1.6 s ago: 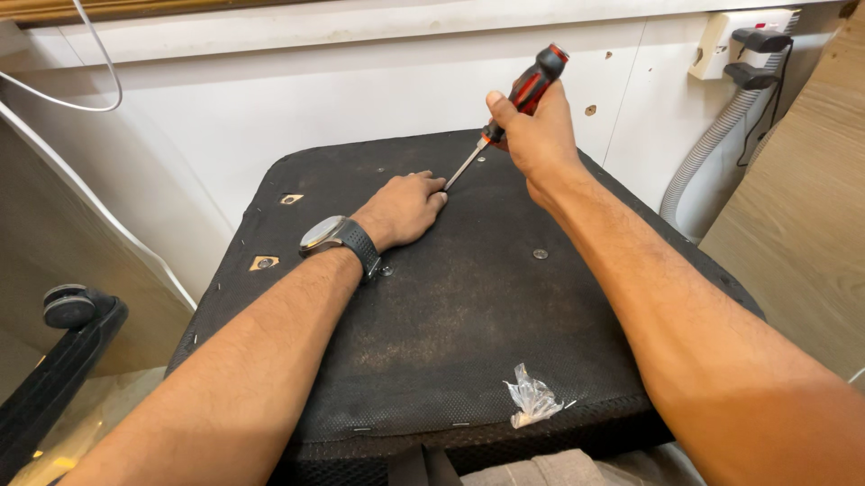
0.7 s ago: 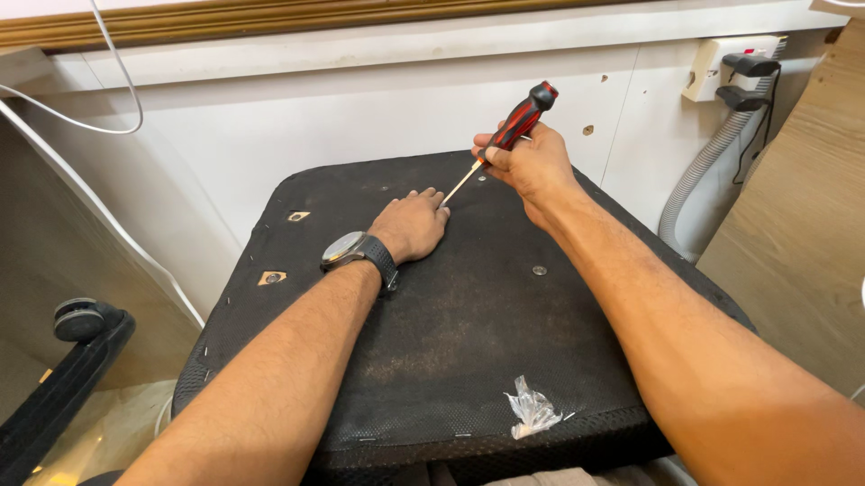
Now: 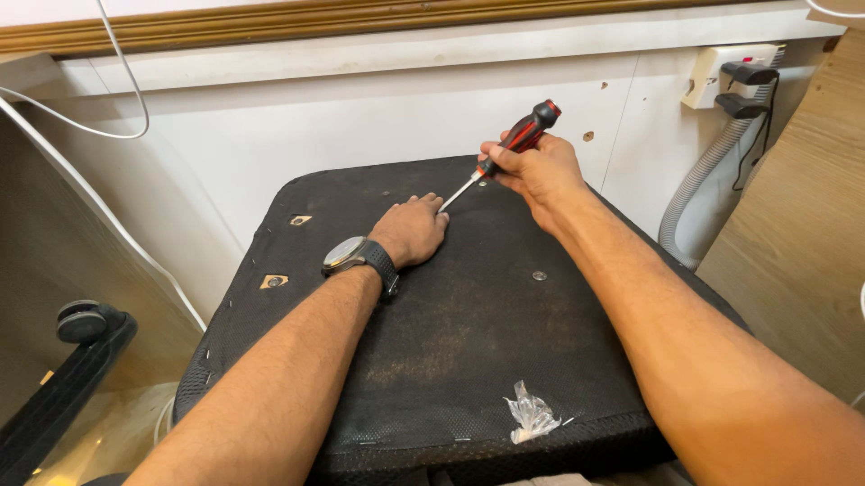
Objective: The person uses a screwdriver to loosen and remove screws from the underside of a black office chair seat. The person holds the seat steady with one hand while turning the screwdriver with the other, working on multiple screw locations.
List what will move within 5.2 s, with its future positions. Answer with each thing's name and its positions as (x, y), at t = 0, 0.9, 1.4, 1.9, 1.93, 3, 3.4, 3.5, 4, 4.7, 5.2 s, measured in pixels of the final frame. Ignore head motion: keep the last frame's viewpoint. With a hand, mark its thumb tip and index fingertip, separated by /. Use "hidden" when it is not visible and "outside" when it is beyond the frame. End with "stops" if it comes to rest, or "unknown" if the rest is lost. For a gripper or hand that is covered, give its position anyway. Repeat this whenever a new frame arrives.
red and black screwdriver: (508, 147) (506, 158) (505, 155) (503, 154) (503, 153) (505, 156) (504, 156) (503, 153) (504, 161) (502, 158) (488, 162)
right hand: (492, 149)/(502, 141) (493, 156)/(507, 142) (490, 156)/(501, 152) (493, 160)/(497, 146) (492, 159)/(496, 147) (489, 156)/(502, 158) (492, 155)/(497, 151) (491, 155)/(498, 153) (491, 158)/(499, 158) (494, 156)/(499, 153) (483, 161)/(493, 165)

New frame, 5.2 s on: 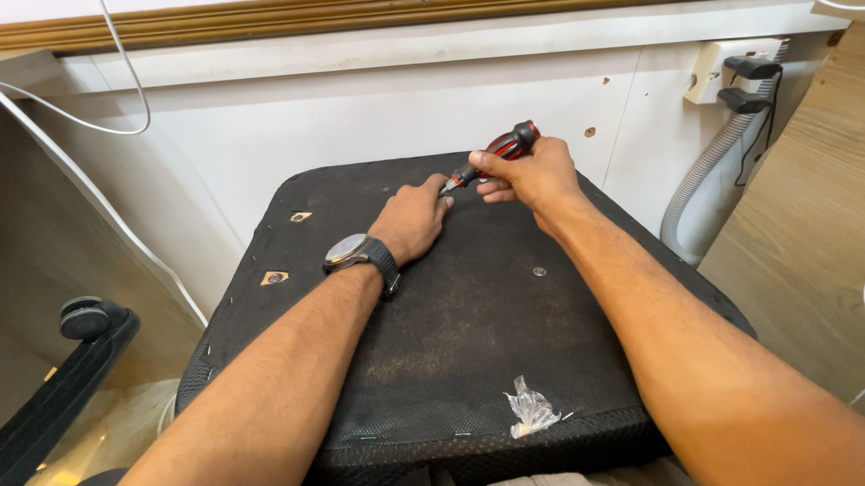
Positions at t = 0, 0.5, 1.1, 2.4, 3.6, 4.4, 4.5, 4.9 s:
red and black screwdriver: (487, 159) (463, 148) (495, 138) (502, 146) (501, 166) stops
left hand: (446, 200)/(442, 196) (438, 186)/(441, 191) (454, 207)/(447, 209) (445, 212)/(438, 211) stops
right hand: (481, 158)/(492, 162) (568, 104)/(570, 138) (484, 145)/(489, 146) (493, 144)/(502, 140) (499, 148)/(505, 153) (497, 156)/(494, 159) (499, 153)/(497, 157) (501, 153)/(504, 158)

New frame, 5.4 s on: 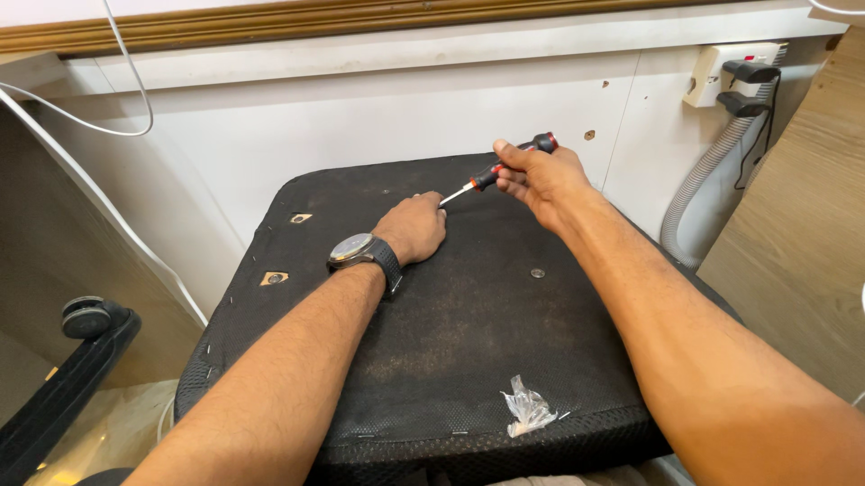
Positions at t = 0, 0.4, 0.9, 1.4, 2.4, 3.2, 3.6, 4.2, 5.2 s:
red and black screwdriver: (503, 167) (499, 166) (498, 149) (504, 157) (498, 150) (500, 155) (499, 156) (497, 150) (503, 149)
right hand: (502, 148)/(505, 155) (497, 152)/(499, 157) (500, 137)/(512, 131) (502, 139)/(514, 144) (496, 144)/(503, 144) (498, 147)/(507, 150) (496, 145)/(501, 152) (491, 140)/(500, 135) (496, 131)/(500, 140)

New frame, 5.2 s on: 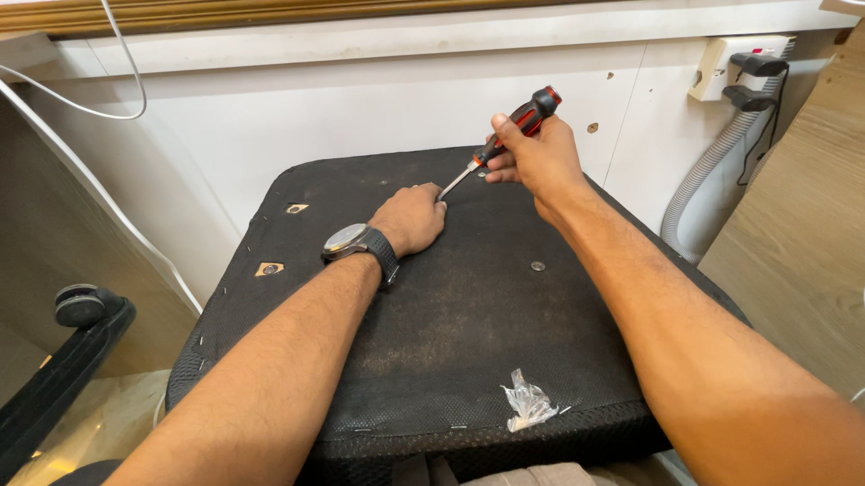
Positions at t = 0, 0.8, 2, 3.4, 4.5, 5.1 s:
right hand: (499, 119)/(502, 129) (501, 124)/(513, 121) (500, 128)/(508, 111) (503, 135)/(514, 131) (506, 132)/(513, 128) (495, 133)/(504, 119)

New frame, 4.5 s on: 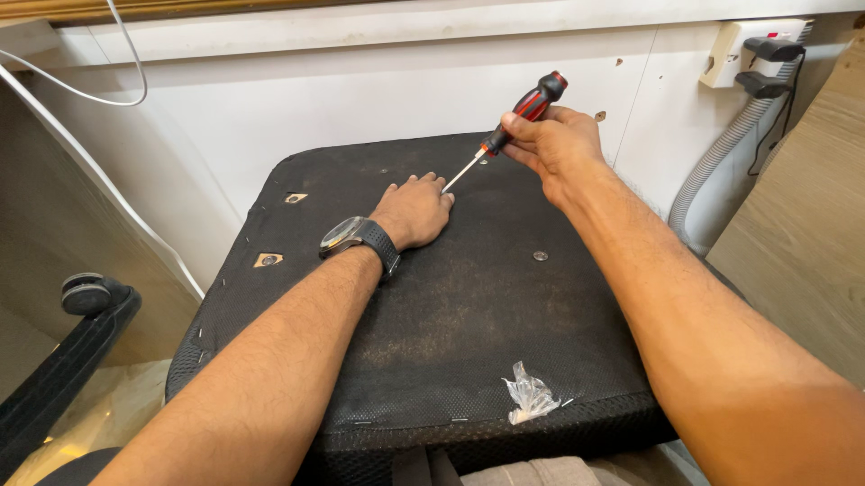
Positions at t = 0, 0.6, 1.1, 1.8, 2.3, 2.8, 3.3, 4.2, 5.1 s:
red and black screwdriver: (511, 126) (513, 125) (571, 117) (551, 132) (533, 132) (528, 136) (559, 132) (544, 137) (560, 156)
left hand: (448, 196)/(440, 182) (448, 197)/(440, 184) (532, 231)/(531, 215) (542, 261)/(527, 257) (543, 261)/(526, 255) (529, 262)/(528, 260) (535, 259)/(531, 258) (537, 265)/(516, 263) (541, 272)/(523, 270)
right hand: (512, 121)/(519, 117) (501, 122)/(510, 107) (556, 55)/(557, 74) (519, 63)/(534, 104) (502, 67)/(515, 98) (490, 89)/(526, 121) (538, 67)/(544, 90) (514, 75)/(541, 106) (539, 91)/(550, 121)

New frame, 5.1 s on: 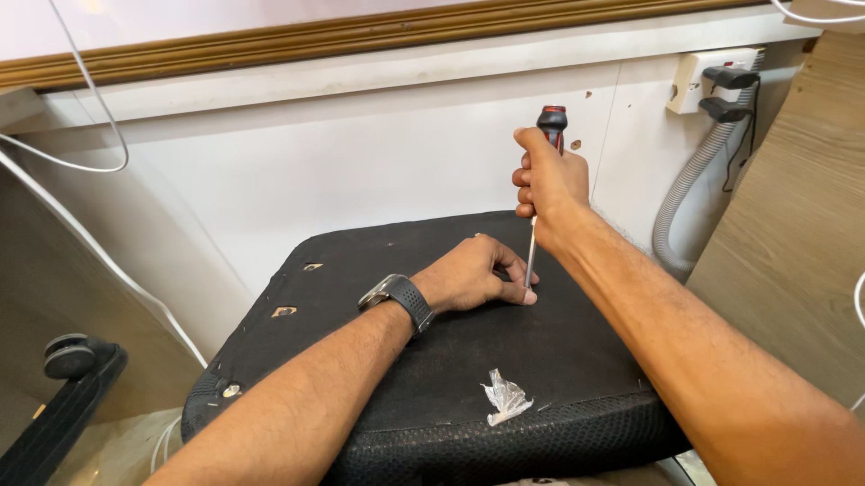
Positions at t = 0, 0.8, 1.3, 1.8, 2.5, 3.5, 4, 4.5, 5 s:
red and black screwdriver: (541, 192) (521, 180) (511, 189) (515, 186) (528, 188) (530, 185) (528, 189) stops
left hand: (530, 303)/(514, 301) (510, 299)/(510, 296) (520, 304)/(507, 299) stops
right hand: (517, 134)/(530, 160) (501, 163)/(513, 154) (502, 165)/(501, 157) (513, 168)/(516, 154) (513, 172)/(518, 169) (513, 167)/(517, 167) (516, 168)/(517, 171) (522, 162)/(518, 165) (523, 168)/(515, 169)

